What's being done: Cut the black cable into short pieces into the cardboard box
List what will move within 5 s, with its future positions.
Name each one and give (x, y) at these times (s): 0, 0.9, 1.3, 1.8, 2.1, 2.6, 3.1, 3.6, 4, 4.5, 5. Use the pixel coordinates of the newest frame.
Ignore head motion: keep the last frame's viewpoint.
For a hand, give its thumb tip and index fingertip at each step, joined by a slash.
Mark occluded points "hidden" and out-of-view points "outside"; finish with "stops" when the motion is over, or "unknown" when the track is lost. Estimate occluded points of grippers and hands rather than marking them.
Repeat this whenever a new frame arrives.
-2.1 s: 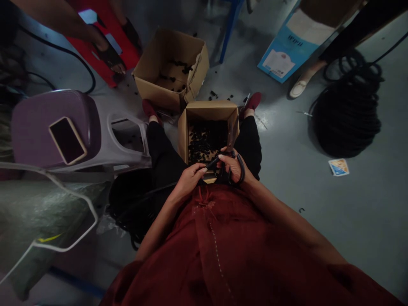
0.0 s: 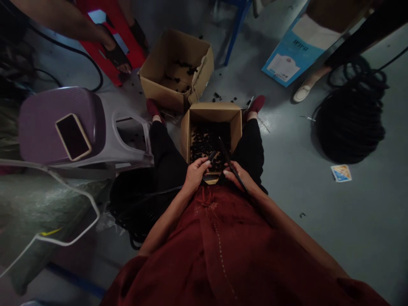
dark scissors: (229, 162) (230, 176) (229, 176) (228, 177) (228, 177) (228, 177) (232, 159) (229, 157) (237, 154) (230, 172) (228, 174)
long black cable: (210, 158) (210, 160) (211, 161) (212, 161) (212, 162) (211, 162) (210, 166) (213, 168) (213, 163) (205, 155) (205, 156)
left hand: (209, 162)/(210, 159) (209, 163)/(210, 159) (210, 163)/(211, 160) (210, 164)/(212, 161) (209, 165)/(212, 161) (209, 165)/(211, 162) (213, 172)/(214, 163) (213, 174)/(216, 166) (210, 168)/(213, 164) (202, 160)/(204, 158) (203, 161)/(205, 158)
right hand: (224, 173)/(225, 165) (223, 185)/(221, 172) (224, 184)/(222, 174) (222, 180)/(222, 175) (223, 180)/(224, 178) (224, 180)/(225, 180) (225, 168)/(227, 166) (220, 165)/(224, 158) (228, 161)/(229, 158) (227, 181)/(227, 174) (224, 182)/(222, 174)

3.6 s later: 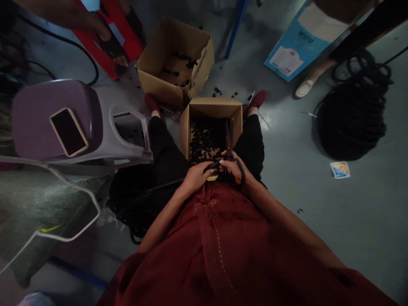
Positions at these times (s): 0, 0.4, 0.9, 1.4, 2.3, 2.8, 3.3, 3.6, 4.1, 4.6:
dark scissors: (229, 153) (237, 151) (230, 168) (227, 171) (226, 171) (226, 172) (227, 173) (227, 173) (227, 173) (231, 169)
long black cable: (212, 165) (213, 159) (205, 151) (205, 152) (207, 155) (207, 157) stops
left hand: (213, 171)/(216, 163) (210, 165)/(212, 161) (202, 157)/(203, 154) (203, 157)/(204, 155) (204, 160)/(207, 157) (205, 159)/(207, 166) (206, 160)/(207, 166) (206, 161)/(208, 164) stops
right hand: (220, 161)/(224, 155) (228, 158)/(230, 154) (227, 178)/(227, 171) (223, 178)/(222, 170) (219, 176)/(218, 167) (219, 175)/(219, 170) (221, 176)/(222, 172) (221, 176)/(222, 172) (221, 176)/(224, 176) (226, 175)/(229, 175)

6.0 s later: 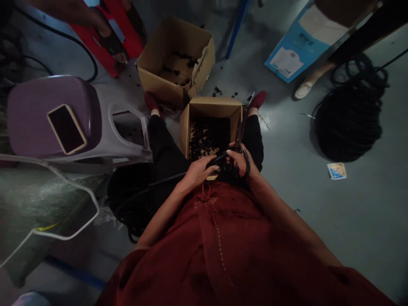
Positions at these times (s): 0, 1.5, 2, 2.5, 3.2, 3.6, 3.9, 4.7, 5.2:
dark scissors: (239, 144) (232, 176) (228, 173) stops
long black cable: (216, 159) (208, 155) (207, 157) stops
left hand: (215, 167)/(217, 158) (205, 159)/(205, 151) (205, 161)/(206, 154) (205, 160)/(205, 158) (205, 160)/(206, 163) (205, 162)/(206, 166) (206, 163)/(207, 165) (206, 163)/(206, 166) (206, 163)/(205, 169)
right hand: (228, 151)/(231, 145) (225, 177)/(224, 170) (222, 176)/(223, 171) (223, 176)/(225, 172) (224, 176)/(225, 171) (222, 177)/(224, 171) (222, 176)/(224, 171) (225, 176)/(225, 171) (226, 176)/(225, 171)

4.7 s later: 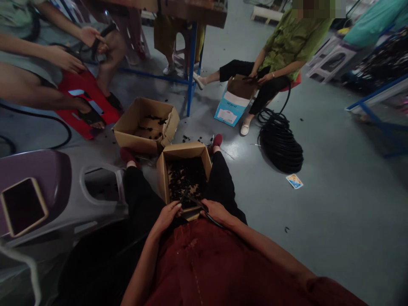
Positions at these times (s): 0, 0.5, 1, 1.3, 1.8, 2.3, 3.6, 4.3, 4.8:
left hand: (181, 204)/(183, 207) (182, 205)/(183, 211) (182, 205)/(182, 213) (181, 206)/(182, 213) (181, 207)/(184, 210) (179, 203)/(182, 208) (175, 209)/(176, 203) (176, 202)/(179, 199) (174, 207)/(177, 204)

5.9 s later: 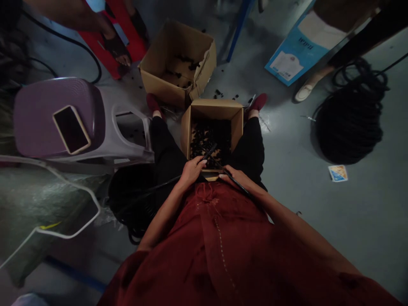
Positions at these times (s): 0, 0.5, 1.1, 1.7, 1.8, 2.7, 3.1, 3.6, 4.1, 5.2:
left hand: (205, 161)/(207, 160) (199, 166)/(201, 168) (201, 161)/(204, 158) (205, 161)/(208, 159) (206, 161)/(209, 159) (202, 161)/(204, 158) (206, 161)/(208, 158) (200, 168)/(202, 167) (200, 159)/(201, 156) (198, 167)/(201, 165)

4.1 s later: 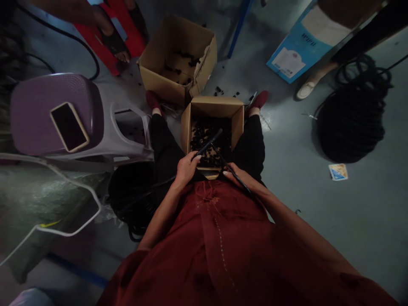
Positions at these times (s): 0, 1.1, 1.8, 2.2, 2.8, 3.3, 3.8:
long black cable: (202, 150) (204, 160) (207, 154) stops
left hand: (200, 157)/(201, 154) (198, 166)/(201, 163) (203, 159)/(205, 156) (204, 163)/(206, 160) (204, 162)/(207, 164) (204, 161)/(207, 161) (204, 161)/(207, 159)

